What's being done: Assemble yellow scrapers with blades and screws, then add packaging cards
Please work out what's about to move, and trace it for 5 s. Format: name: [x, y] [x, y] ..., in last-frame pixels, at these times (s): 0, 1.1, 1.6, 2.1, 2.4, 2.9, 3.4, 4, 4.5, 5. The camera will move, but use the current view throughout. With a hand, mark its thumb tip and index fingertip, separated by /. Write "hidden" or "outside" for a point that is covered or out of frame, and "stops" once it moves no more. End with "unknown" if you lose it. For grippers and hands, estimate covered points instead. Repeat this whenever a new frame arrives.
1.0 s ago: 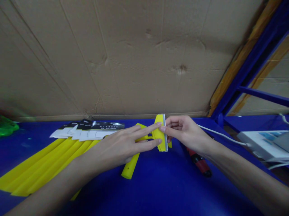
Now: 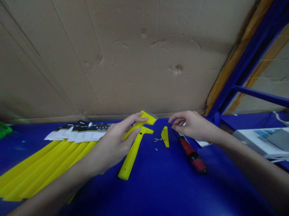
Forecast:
yellow scraper with blade: [129, 132] [126, 169] [121, 168] [121, 166] [124, 169] [128, 173] [129, 178] [133, 174] [133, 171] [129, 173]
red and black screwdriver: [188, 149] [188, 149] [188, 149] [188, 149] [188, 149] [188, 149] [188, 149] [188, 149] [188, 149] [193, 133]
small silver screw: hidden [150, 138] [152, 138] [145, 131] [146, 134] [151, 141] [154, 143] [158, 145] [156, 141] [153, 138]
small silver screw: hidden hidden hidden hidden hidden [152, 135] [147, 141] [148, 137] [146, 134] [142, 132]
left hand: [142, 129]/[147, 123] [138, 143]/[138, 133] [136, 144]/[138, 133] [134, 140]/[132, 127] [136, 142]/[134, 131] [143, 146]/[141, 136] [147, 152]/[145, 144] [147, 151]/[146, 140] [148, 149]/[143, 135] [145, 147]/[138, 132]
right hand: [174, 128]/[168, 125] [155, 136]/[160, 137] [151, 138]/[158, 131] [159, 130]/[163, 128] [160, 149]/[160, 147] [154, 134]/[167, 135] [149, 138]/[160, 135] [162, 125]/[167, 123] [180, 147]/[187, 140] [193, 134]/[189, 128]

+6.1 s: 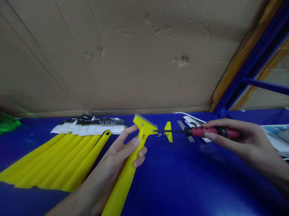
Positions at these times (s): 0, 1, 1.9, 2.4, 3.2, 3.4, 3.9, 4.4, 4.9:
yellow scraper with blade: [131, 162] [138, 168] [137, 167] [133, 164] [136, 167] [135, 167] [137, 169] [137, 166] [137, 166]
small silver screw: [142, 125] [148, 128] [146, 127] [142, 124] [147, 128] stops
left hand: [145, 138]/[141, 127] [153, 140]/[144, 131] [151, 140]/[143, 131] [147, 138]/[138, 127] [150, 140]/[142, 131] [150, 140]/[142, 131] [152, 142]/[143, 133] [151, 141]/[142, 133] [149, 141]/[141, 133]
right hand: [203, 134]/[202, 128] [209, 125]/[204, 128] [209, 127]/[209, 119] [209, 126]/[203, 123] [212, 119]/[204, 126] [210, 128]/[204, 122] [208, 128]/[205, 124] [210, 125]/[207, 124] [212, 122]/[205, 128]

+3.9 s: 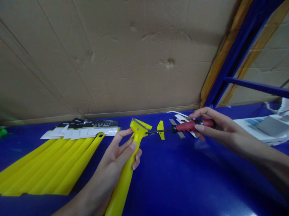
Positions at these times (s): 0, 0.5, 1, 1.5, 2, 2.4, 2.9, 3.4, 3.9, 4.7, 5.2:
small silver screw: [146, 133] [146, 131] [145, 131] [146, 132] [144, 132] [144, 133] [141, 129] [141, 129] [144, 131] [143, 131] [142, 132]
right hand: [192, 123]/[190, 119] [194, 120]/[192, 119] [195, 117]/[191, 124] [194, 115]/[192, 125] [192, 122]/[188, 124] [193, 119]/[188, 123] [190, 121]/[184, 120] [190, 127]/[186, 120] [190, 122]/[188, 122] [190, 126]/[187, 120] [189, 125]/[187, 123]

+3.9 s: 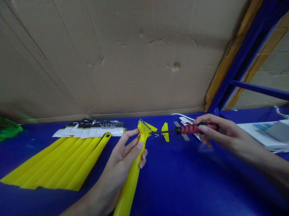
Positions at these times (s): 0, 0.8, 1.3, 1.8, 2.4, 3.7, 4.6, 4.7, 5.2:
red and black screwdriver: [186, 130] [185, 130] [185, 130] [185, 132] [193, 127] [190, 131] [186, 130] [187, 129] [186, 126]
small silver screw: [150, 133] [149, 133] [148, 134] [147, 133] [151, 133] [159, 137] hidden hidden hidden
right hand: [196, 126]/[193, 125] [196, 129]/[192, 124] [195, 128]/[192, 127] [191, 137]/[187, 128] [203, 123]/[198, 123] [201, 127]/[196, 125] [205, 126]/[198, 116] [203, 124]/[199, 121] [199, 121]/[197, 122]

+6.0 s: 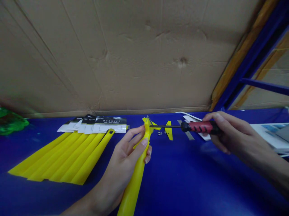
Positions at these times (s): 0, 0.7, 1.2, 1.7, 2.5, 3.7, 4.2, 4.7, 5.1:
yellow scraper with blade: [140, 162] [140, 164] [141, 164] [140, 164] [139, 163] [140, 163] [134, 157] [141, 145] [155, 133]
red and black screwdriver: [193, 127] [195, 124] [198, 130] [195, 128] [195, 130] [198, 136] [208, 126] [202, 134] [207, 137]
small silver screw: hidden hidden hidden hidden hidden hidden [152, 128] [166, 122] [182, 119]
small silver screw: [149, 126] [150, 128] [151, 128] [149, 128] [149, 127] [152, 126] [144, 120] [154, 115] [177, 109]
left hand: [152, 138]/[146, 128] [154, 138]/[147, 130] [154, 138]/[146, 131] [153, 139]/[145, 131] [153, 138]/[145, 128] [155, 138]/[149, 129] [147, 131]/[139, 119] [165, 124]/[155, 114] [183, 121]/[176, 108]
right hand: [210, 116]/[203, 123] [212, 120]/[206, 118] [212, 115]/[205, 125] [209, 120]/[202, 119] [206, 123]/[198, 126] [197, 137]/[190, 137] [206, 122]/[202, 130] [194, 138]/[184, 130] [192, 134]/[187, 129]

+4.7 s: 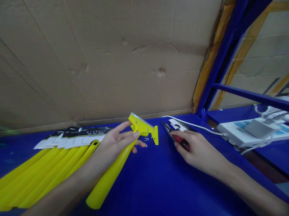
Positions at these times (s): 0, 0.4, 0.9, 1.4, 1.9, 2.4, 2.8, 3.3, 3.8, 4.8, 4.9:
yellow scraper with blade: [123, 155] [138, 142] [143, 144] [138, 147] [130, 124] [121, 115] [125, 116] [123, 116] stops
red and black screwdriver: [178, 139] [179, 142] [176, 156] stops
black and white packaging card: [180, 125] [180, 125] [184, 128] [187, 120] [180, 122] [175, 132] [172, 133] [171, 132] [171, 132] [170, 134] [167, 135]
small silver screw: [148, 130] [163, 125] [168, 127] [155, 120] [123, 103] [107, 94] [110, 97] [108, 97] [106, 96] [110, 98] [109, 98]
small silver screw: [136, 123] [158, 116] [161, 118] [140, 119] [111, 114] [100, 113] [103, 117] stops
left hand: [145, 132]/[139, 122] [163, 127]/[158, 114] [165, 128]/[161, 115] [146, 130]/[145, 123] [128, 116]/[132, 111] [121, 110]/[119, 105] [126, 112]/[122, 107] [124, 110]/[121, 105] [123, 112]/[120, 106] [125, 113]/[121, 103] [125, 113]/[121, 103]
right hand: [176, 142]/[168, 134] [173, 138]/[170, 133] [189, 131]/[183, 125] [192, 125]/[187, 124] [176, 128]/[184, 139] [170, 140]/[182, 151] [166, 137]/[176, 148] [168, 134]/[173, 146] [169, 134]/[173, 146] [169, 132]/[176, 149] [169, 132]/[176, 150]

